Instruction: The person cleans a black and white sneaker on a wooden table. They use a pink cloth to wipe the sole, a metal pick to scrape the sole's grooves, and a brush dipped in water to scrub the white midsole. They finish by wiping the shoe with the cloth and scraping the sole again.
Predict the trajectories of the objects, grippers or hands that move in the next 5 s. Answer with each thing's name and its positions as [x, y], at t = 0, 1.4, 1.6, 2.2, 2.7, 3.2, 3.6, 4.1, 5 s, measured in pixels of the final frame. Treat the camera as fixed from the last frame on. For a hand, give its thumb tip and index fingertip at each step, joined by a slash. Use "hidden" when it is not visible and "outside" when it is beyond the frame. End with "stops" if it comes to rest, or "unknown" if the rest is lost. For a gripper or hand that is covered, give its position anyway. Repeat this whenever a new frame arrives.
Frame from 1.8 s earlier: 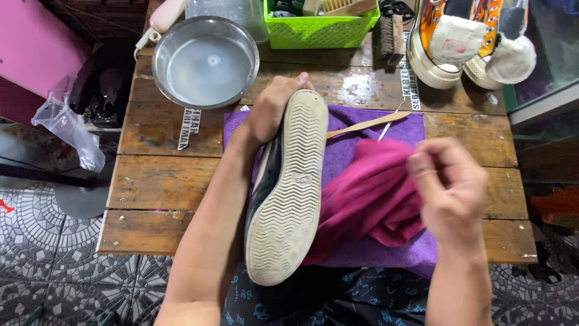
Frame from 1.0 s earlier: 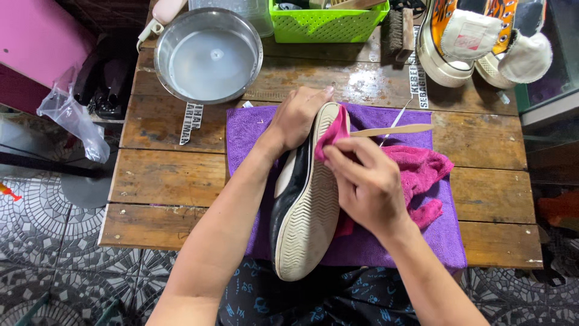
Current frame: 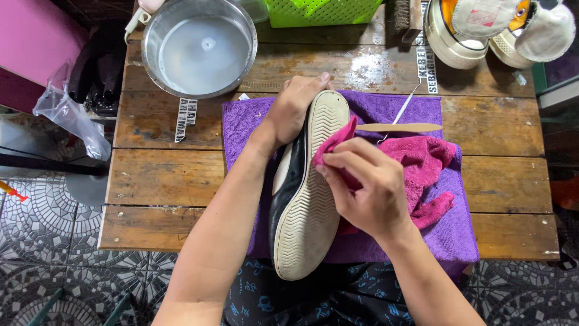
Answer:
black and white sneaker: [308, 186] [303, 175] [304, 170] [292, 179] [324, 177] [318, 176] stops
pink cloth: [407, 174] [387, 177] [401, 183] stops
metal pick with white handle: [402, 111] [402, 111] [402, 111] [413, 95] [419, 100] [428, 107] [434, 129] [419, 149] [417, 137]
left hand: [331, 73]/[340, 104] [308, 61]/[328, 94] [305, 55]/[325, 89] [289, 39]/[313, 86] [328, 64]/[341, 101] [319, 62]/[334, 97] [323, 62]/[337, 99] stops
right hand: [319, 163]/[322, 163] [353, 196]/[358, 204] [425, 114]/[387, 101] [435, 73]/[418, 89] [431, 56]/[432, 72] [427, 115]/[398, 100] [380, 143]/[389, 139] [371, 155]/[381, 156] [372, 157]/[378, 152]

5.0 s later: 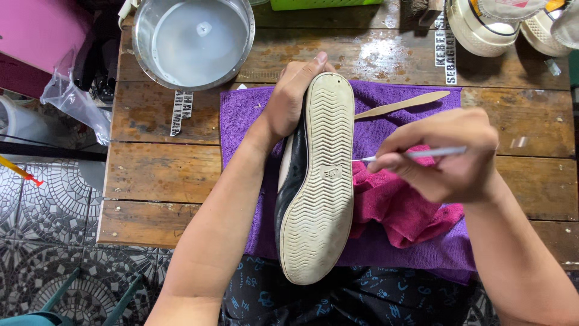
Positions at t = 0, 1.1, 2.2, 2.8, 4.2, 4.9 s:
metal pick with white handle: [421, 154] [426, 168] [442, 93] [397, 141] [419, 137] [412, 135]
right hand: [373, 163]/[380, 156] [372, 157]/[382, 161] [408, 92]/[417, 117] [360, 146]/[383, 149] [368, 146]/[365, 147] [362, 143]/[358, 145]

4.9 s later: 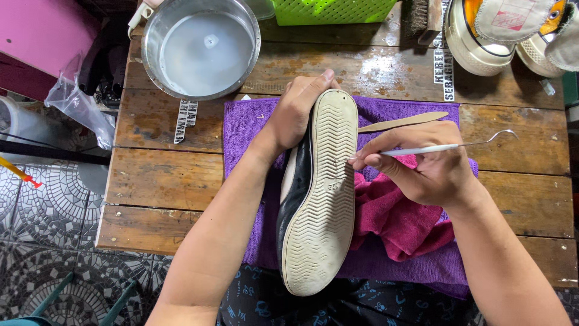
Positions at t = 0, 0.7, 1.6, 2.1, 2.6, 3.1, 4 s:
black and white sneaker: [319, 191] [320, 191] [320, 192] [319, 192] [319, 193] [318, 194] [304, 171]
metal pick with white handle: [412, 151] [416, 155] [402, 149] [421, 146] [418, 153] [417, 153] [393, 132]
left hand: [332, 72]/[343, 111] [332, 72]/[345, 110] [333, 73]/[345, 111] [333, 72]/[346, 111] [333, 72]/[345, 111] [332, 73]/[346, 112] [285, 42]/[312, 86]
right hand: [362, 157]/[359, 159] [366, 160]/[362, 160] [353, 157]/[355, 162] [363, 152]/[356, 164] [368, 154]/[358, 166] [363, 156]/[358, 167] [360, 246]/[368, 203]

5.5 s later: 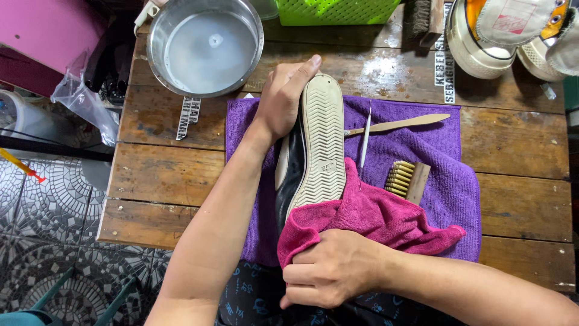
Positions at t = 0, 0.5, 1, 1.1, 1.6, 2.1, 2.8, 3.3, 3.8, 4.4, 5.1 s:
black and white sneaker: [312, 168] [313, 178] [320, 182] [324, 183] [322, 184] [315, 182] [316, 181] [317, 182] [314, 183] [311, 185] [317, 194]
pink cloth: [366, 217] [377, 200] [426, 178] [427, 179] [425, 195] [397, 208] stops
wooden scrub brush with yellow bristles: [408, 181] [408, 181] [408, 181] [408, 181] [408, 181] [408, 181] [408, 181] [441, 184] [450, 153] [428, 128] [418, 126]
left hand: [317, 57]/[295, 89] [317, 57]/[330, 91] [328, 106]/[337, 84] [339, 105]/[347, 85] [346, 90]/[340, 84] [339, 83]/[333, 88] [339, 83]/[334, 88] [340, 81]/[334, 89] [335, 80]/[331, 87] [327, 74]/[318, 91] [349, 88]/[346, 98]
right hand: [278, 303]/[310, 284] [338, 142]/[361, 163] [449, 138]/[466, 133] [468, 124]/[458, 106] [404, 175]/[408, 162] [373, 242]/[364, 222] [441, 213]/[409, 158] [448, 192]/[416, 163] [471, 138]/[455, 121] [429, 164]/[418, 92] [426, 167]/[421, 83]

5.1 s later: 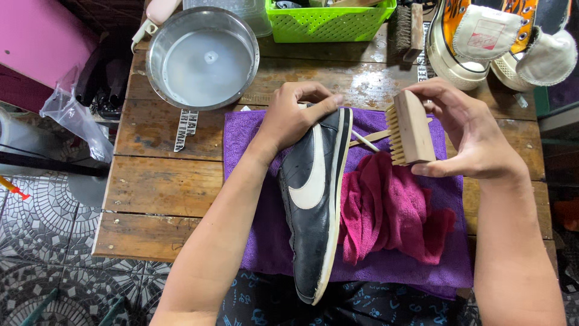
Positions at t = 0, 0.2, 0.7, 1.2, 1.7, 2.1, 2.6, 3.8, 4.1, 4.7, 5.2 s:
wooden scrub brush with yellow bristles: [410, 129] [400, 112] [229, 53] [221, 64] [219, 58] [227, 60] [246, 80] [377, 142] [372, 137] [365, 144] [360, 142]
left hand: [342, 99]/[339, 108] [344, 110]/[346, 107] [338, 109]/[341, 105] [330, 108]/[334, 101] [329, 110]/[337, 98] [337, 109]/[336, 79] [336, 105]/[336, 89] [341, 111]/[334, 116] [336, 103]/[343, 114] [332, 99]/[342, 116] [331, 98]/[339, 114]
right hand: [416, 170]/[407, 94] [411, 151]/[402, 75] [239, 102]/[205, 10] [229, 90]/[203, 48] [229, 87]/[198, 39] [251, 85]/[208, 45] [265, 101]/[222, 63] [370, 182]/[377, 122] [360, 173]/[368, 115] [361, 185]/[366, 122] [354, 178]/[360, 118]

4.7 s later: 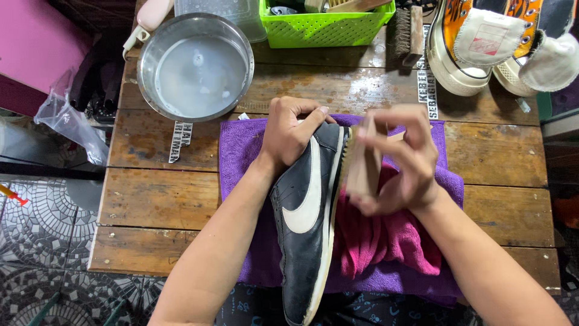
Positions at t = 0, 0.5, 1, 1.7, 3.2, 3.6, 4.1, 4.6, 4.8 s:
wooden scrub brush with yellow bristles: [360, 158] [355, 156] [355, 158] [358, 149] [347, 183] [351, 167] [352, 161] [350, 176] [339, 216]
left hand: [326, 109]/[336, 126] [325, 108]/[334, 124] [331, 109]/[329, 129] [331, 112]/[329, 130] [329, 119]/[329, 131] stops
right hand: [356, 200]/[360, 135] [349, 193]/[355, 132] [347, 192]/[353, 132] [351, 181]/[359, 123] [340, 223]/[346, 165] [342, 201]/[356, 147] [345, 189]/[359, 140] [342, 206]/[352, 153] [335, 265]/[330, 199]

